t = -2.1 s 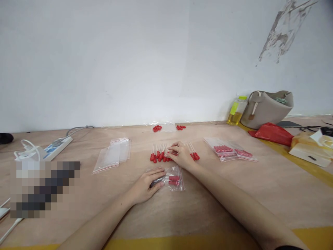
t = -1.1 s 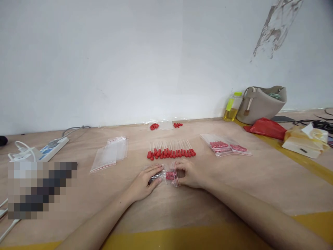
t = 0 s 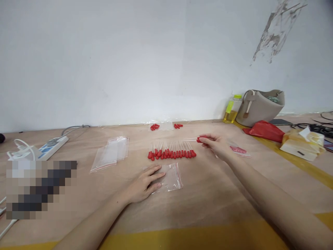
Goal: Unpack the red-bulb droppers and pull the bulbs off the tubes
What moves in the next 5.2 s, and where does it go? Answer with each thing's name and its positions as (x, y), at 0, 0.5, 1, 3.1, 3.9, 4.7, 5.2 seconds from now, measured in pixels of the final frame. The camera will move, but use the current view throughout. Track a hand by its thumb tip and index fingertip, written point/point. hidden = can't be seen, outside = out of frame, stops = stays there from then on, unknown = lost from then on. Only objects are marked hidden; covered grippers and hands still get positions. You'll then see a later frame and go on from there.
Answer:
clear zip bag: (165, 178) (165, 178) (165, 178) (106, 160) stops
clear zip bag: (215, 144) (215, 144) (215, 144) (217, 134) (166, 184) (166, 184) (161, 186)
bunch of red-bulb droppers: (196, 140) (177, 148) (178, 150) hidden hidden hidden hidden
right hand: (199, 139)/(198, 138) (175, 150)/(173, 145) (173, 154)/(174, 148) (235, 130)/(232, 131) (179, 183)/(174, 177) (172, 178)/(177, 164) (176, 183)/(174, 178)

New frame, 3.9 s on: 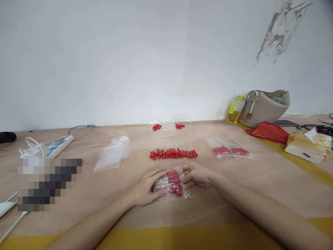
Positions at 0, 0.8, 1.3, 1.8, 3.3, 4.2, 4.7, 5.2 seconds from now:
clear zip bag: (168, 183) (167, 182) (162, 184) (160, 187) (164, 178) stops
bunch of red-bulb droppers: hidden hidden hidden hidden (168, 178) (182, 171) (190, 141) (184, 150)
left hand: (165, 192)/(168, 172) (173, 171)/(181, 172) (172, 169)/(174, 173) (174, 175)/(174, 176) (164, 181)/(168, 170) (163, 180)/(167, 170) (163, 184)/(168, 169) (163, 184)/(168, 168)
right hand: (180, 182)/(176, 176) (173, 176)/(178, 164) (177, 182)/(175, 177) (179, 177)/(177, 180) (175, 186)/(173, 176) (188, 167)/(188, 164) (190, 145)/(190, 141) (185, 153)/(181, 147)

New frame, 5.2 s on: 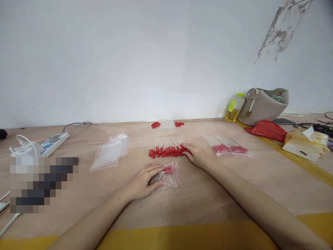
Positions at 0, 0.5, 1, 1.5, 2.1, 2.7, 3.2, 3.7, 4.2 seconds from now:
clear zip bag: (164, 177) (164, 177) (165, 177) (166, 180) (167, 181) (164, 179) (161, 184) stops
bunch of red-bulb droppers: (165, 170) (165, 170) (165, 170) (167, 173) (171, 177) (186, 168) (205, 134) (192, 148) (191, 149)
left hand: (162, 183)/(167, 167) (162, 182)/(167, 167) (162, 183)/(166, 166) (163, 192)/(166, 164) (164, 198)/(170, 168) (162, 191)/(174, 185) (156, 170)/(158, 169) (154, 170)/(152, 168) (156, 171)/(152, 172)
right hand: (185, 151)/(180, 145) (189, 146)/(186, 145) (188, 147)/(185, 149) (173, 179)/(171, 172) (175, 183)/(178, 177) (189, 172)/(189, 166) (207, 136)/(207, 134) (192, 149)/(186, 147) (192, 147)/(190, 141)

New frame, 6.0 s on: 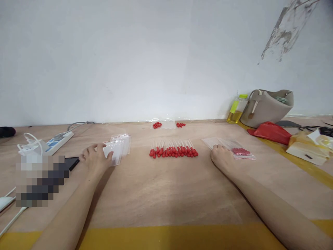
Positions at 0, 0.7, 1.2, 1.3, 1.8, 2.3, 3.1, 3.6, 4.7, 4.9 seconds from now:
clear zip bag: (216, 144) (171, 191) (163, 183) (163, 182) (162, 185) (162, 189) (161, 188) (161, 189) (159, 188) (159, 188)
left hand: (111, 150)/(104, 147) (154, 169)/(156, 161) (160, 181)/(162, 169) (160, 181)/(162, 169) (165, 173)/(174, 169) (175, 178)/(180, 178) (174, 176)/(178, 179) (174, 177)/(177, 182) (173, 173)/(171, 175) (172, 173)/(172, 175)
right hand: (217, 151)/(216, 151) (172, 169)/(177, 173) (176, 182)/(177, 171) (174, 182)/(176, 171) (173, 179)/(177, 169) (172, 186)/(178, 170) (178, 181)/(174, 167) (179, 183)/(174, 166) (178, 181)/(176, 182) (178, 177)/(177, 180)

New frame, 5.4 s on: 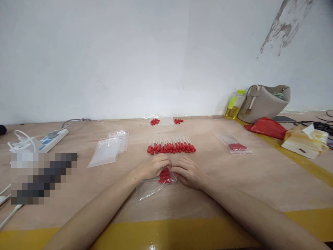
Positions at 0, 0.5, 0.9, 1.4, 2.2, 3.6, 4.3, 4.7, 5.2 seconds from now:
clear zip bag: (157, 183) (157, 183) (157, 183) (158, 183) (162, 172) (161, 170) stops
bunch of red-bulb droppers: hidden hidden hidden hidden hidden (163, 166) (169, 161) (176, 159) (181, 129)
left hand: (169, 165)/(170, 169) (169, 166)/(171, 170) (169, 167)/(172, 171) (170, 167)/(172, 172) (167, 175)/(174, 167) (158, 169)/(163, 159) (158, 167)/(164, 157) (157, 169)/(163, 159) (155, 172)/(162, 162)
right hand: (175, 171)/(171, 171) (176, 171)/(174, 174) (176, 170)/(175, 172) (176, 170)/(174, 173) (176, 165)/(171, 162) (171, 168)/(164, 166) (169, 163)/(169, 160) (181, 155)/(183, 153) (184, 129)/(182, 127)

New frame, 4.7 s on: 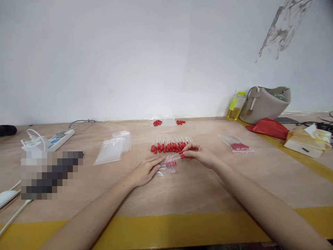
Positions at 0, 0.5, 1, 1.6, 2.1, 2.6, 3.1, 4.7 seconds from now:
clear zip bag: (166, 165) (164, 166) (164, 167) (164, 167) (165, 172) (166, 170) (166, 171) (112, 148)
bunch of red-bulb droppers: (180, 156) (184, 128) (167, 144) hidden hidden hidden hidden hidden
bunch of red-bulb droppers: (169, 165) (169, 165) (169, 165) (169, 165) (169, 166) (188, 155) (186, 132) hidden
left hand: (160, 166)/(166, 157) (159, 169)/(165, 160) (158, 169)/(165, 161) (159, 169)/(164, 160) (163, 174)/(168, 161) (161, 174)/(168, 162) (165, 177)/(173, 162) (110, 146)/(107, 144)
right hand: (184, 153)/(186, 151) (186, 127)/(185, 125) (166, 144)/(163, 144) (177, 152)/(178, 148) (173, 169)/(175, 168) (191, 154)/(192, 152) (186, 135)/(184, 132) (234, 145)/(232, 143)

